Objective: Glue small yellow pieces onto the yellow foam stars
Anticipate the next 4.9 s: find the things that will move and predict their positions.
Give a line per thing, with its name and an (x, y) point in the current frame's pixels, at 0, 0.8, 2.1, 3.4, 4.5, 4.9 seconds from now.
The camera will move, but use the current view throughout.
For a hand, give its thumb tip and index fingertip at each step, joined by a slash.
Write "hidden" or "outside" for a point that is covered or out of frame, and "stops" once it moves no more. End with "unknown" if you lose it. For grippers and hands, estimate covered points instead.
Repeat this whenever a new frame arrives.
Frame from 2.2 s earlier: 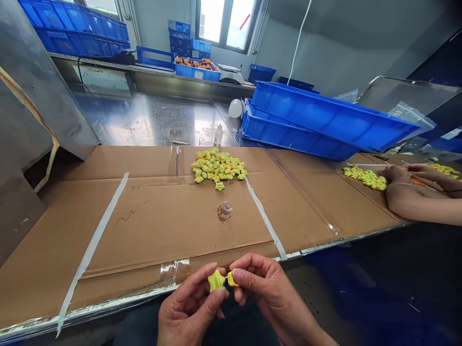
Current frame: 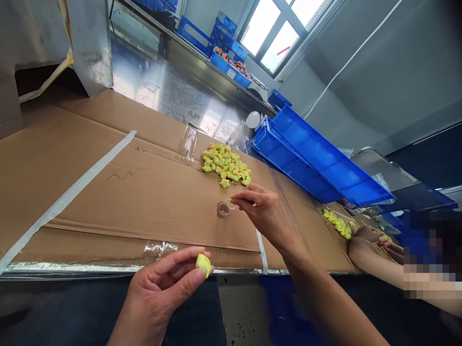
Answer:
yellow-green star: (204, 264) (204, 265) (204, 263) (218, 275) (214, 281) (213, 286)
small yellow ring piece: (232, 203) (234, 205) (245, 205) (228, 264) (220, 274) (217, 278)
left hand: (209, 266)/(203, 250) (209, 265)/(205, 251) (210, 266)/(205, 251) (229, 282)/(211, 264) (225, 291)/(212, 271) (225, 295)/(209, 273)
right hand: (236, 198)/(230, 202) (238, 200)/(232, 205) (244, 201)/(243, 203) (229, 259)/(228, 258) (223, 268)/(218, 272) (218, 279)/(214, 275)

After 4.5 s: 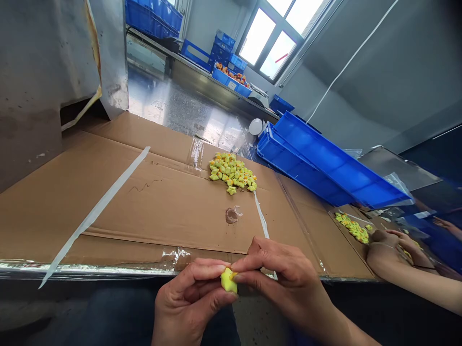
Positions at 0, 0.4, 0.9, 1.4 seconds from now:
yellow-green star: (228, 281) (227, 285) (222, 280) (225, 295)
small yellow ring piece: (233, 274) (230, 277) (224, 264) (231, 280)
left hand: (239, 290)/(225, 272) (238, 293)/(223, 273) (231, 284)/(219, 265) (236, 301)/(226, 274)
right hand: (235, 268)/(231, 272) (232, 278)/(228, 274) (250, 259)/(241, 242) (259, 299)/(253, 281)

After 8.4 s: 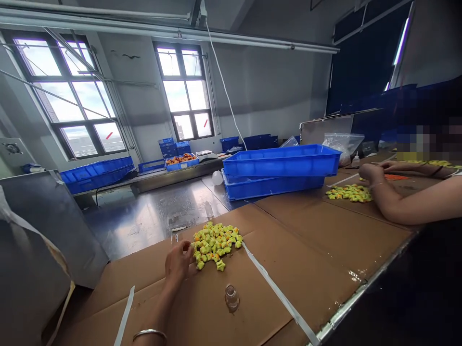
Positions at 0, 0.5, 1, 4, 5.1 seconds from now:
small yellow ring piece: hidden hidden outside (228, 291) (229, 292)

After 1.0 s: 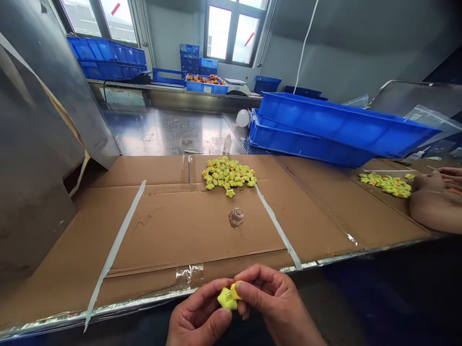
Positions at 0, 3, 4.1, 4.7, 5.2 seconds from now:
small yellow ring piece: (235, 290) (240, 211) (239, 212) (239, 213) (244, 211)
right hand: (236, 282)/(236, 285) (240, 207)/(240, 212) (240, 208)/(238, 213) (239, 208)/(239, 212) (241, 206)/(244, 208)

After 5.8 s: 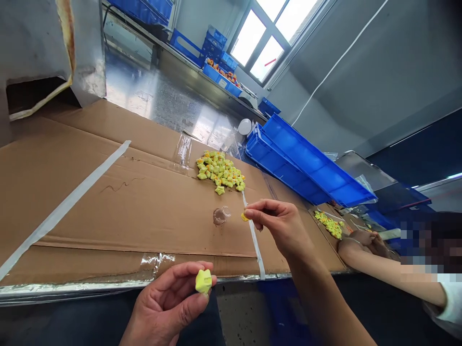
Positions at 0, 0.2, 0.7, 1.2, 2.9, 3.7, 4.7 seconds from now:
small yellow ring piece: (245, 216) (239, 254) (222, 273) (235, 245) (245, 221) (216, 270) (214, 278)
left hand: (212, 292)/(202, 268) (217, 290)/(204, 269) (219, 296)/(209, 270) (218, 295)/(208, 272) (220, 291)/(208, 269) (219, 291)/(209, 271) (219, 294)/(211, 274)
right hand: (244, 211)/(244, 213) (238, 245)/(241, 244) (221, 271)/(224, 268) (234, 238)/(235, 241) (244, 216)/(244, 218) (215, 268)/(217, 265) (212, 272)/(212, 277)

